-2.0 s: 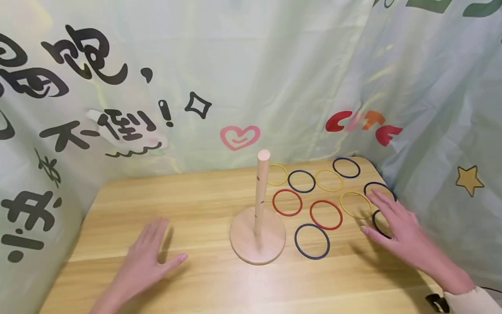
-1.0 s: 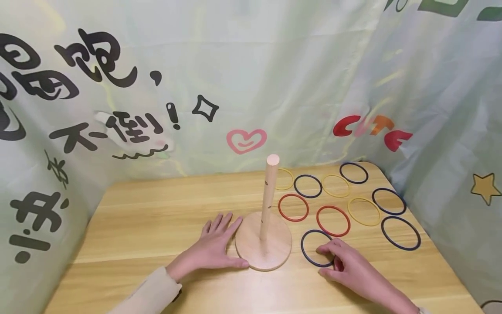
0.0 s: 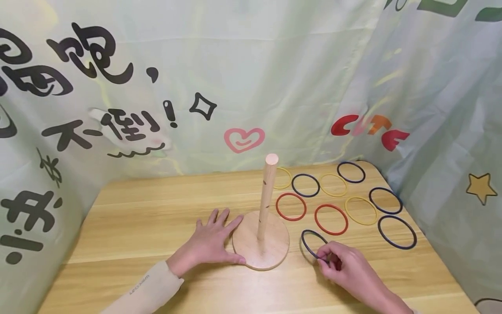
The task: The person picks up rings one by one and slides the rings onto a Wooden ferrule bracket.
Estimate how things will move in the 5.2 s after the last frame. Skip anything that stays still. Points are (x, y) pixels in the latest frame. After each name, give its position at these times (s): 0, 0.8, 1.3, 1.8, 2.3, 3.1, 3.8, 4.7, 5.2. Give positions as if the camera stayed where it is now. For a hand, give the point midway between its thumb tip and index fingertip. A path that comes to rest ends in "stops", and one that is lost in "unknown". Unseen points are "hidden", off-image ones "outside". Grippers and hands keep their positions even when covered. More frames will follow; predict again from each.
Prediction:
blue plastic ring: (316, 246) (320, 235) (307, 185) (271, 187) (263, 213) (261, 233) stops
right hand: (324, 263) (341, 220) (330, 171) (292, 177) (282, 204) (277, 226) (279, 228) (335, 229) (335, 239)

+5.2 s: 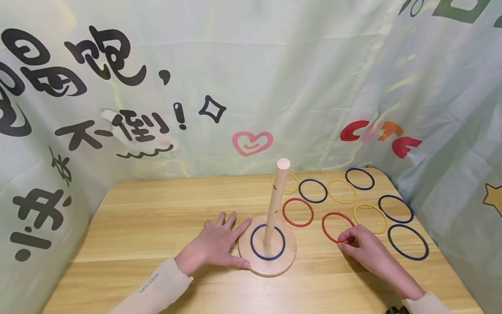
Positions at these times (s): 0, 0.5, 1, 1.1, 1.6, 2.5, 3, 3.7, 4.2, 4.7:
red plastic ring: (339, 228) (334, 233) (317, 254) (315, 252) (307, 225) (280, 183) (271, 204) (269, 231) (269, 239) (268, 243)
right hand: (344, 247) (339, 249) (336, 244) (335, 242) (332, 210) (303, 175) (289, 195) (284, 224) (283, 232) (284, 234)

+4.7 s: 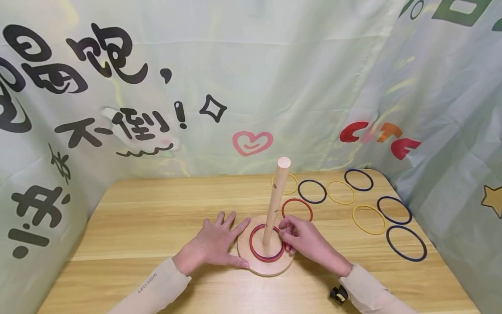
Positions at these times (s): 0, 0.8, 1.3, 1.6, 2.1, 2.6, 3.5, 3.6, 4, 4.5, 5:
yellow plastic ring: (369, 220) (369, 220) (369, 220) (369, 219) (365, 221) (350, 223) (314, 248) (311, 250) (305, 246) (301, 199) (290, 169)
right hand: (284, 233) (338, 223) (366, 224) (369, 228) (363, 232) (355, 230) (335, 240) (334, 240) (329, 226) (330, 186) (317, 162)

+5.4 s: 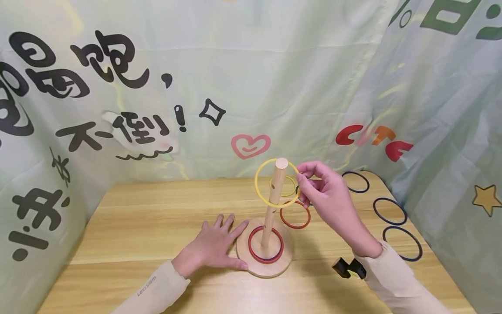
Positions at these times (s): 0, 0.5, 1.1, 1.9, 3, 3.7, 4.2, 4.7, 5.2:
yellow plastic ring: (278, 182) (271, 211) (267, 240) stops
blue plastic ring: (402, 243) (402, 243) (402, 243) (402, 243) (402, 243) (401, 245) (378, 239) (342, 248) (327, 237)
right hand: (300, 177) (289, 206) (284, 232) (289, 236) (388, 238) (397, 253) (383, 248) (358, 246) (347, 226)

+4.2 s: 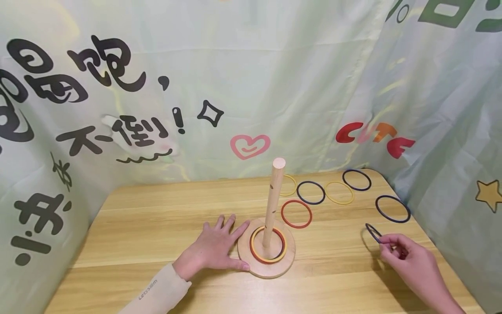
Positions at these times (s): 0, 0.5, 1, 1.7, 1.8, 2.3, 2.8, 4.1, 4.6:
blue plastic ring: (380, 238) (342, 247) (326, 237) (299, 186) (293, 181) (271, 201) (267, 228) (270, 244) (270, 244)
right hand: (386, 247) (359, 245) (348, 225) (328, 175) (322, 172) (290, 189) (283, 217) (291, 230) (309, 229)

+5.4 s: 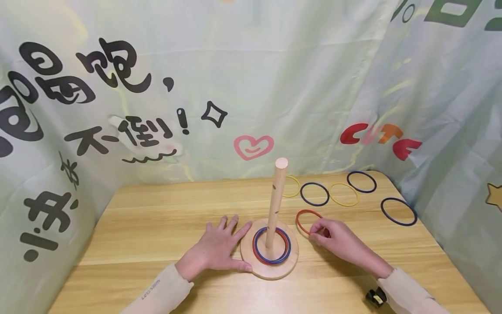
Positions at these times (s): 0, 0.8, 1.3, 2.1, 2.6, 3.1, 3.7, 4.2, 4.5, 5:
red plastic ring: (311, 223) (322, 250) (302, 257) (289, 201) (285, 183) (274, 213) (274, 240) (273, 244) stops
right hand: (316, 238) (325, 248) (316, 239) (317, 182) (308, 173) (293, 204) (290, 230) (290, 236) (293, 234) (317, 211)

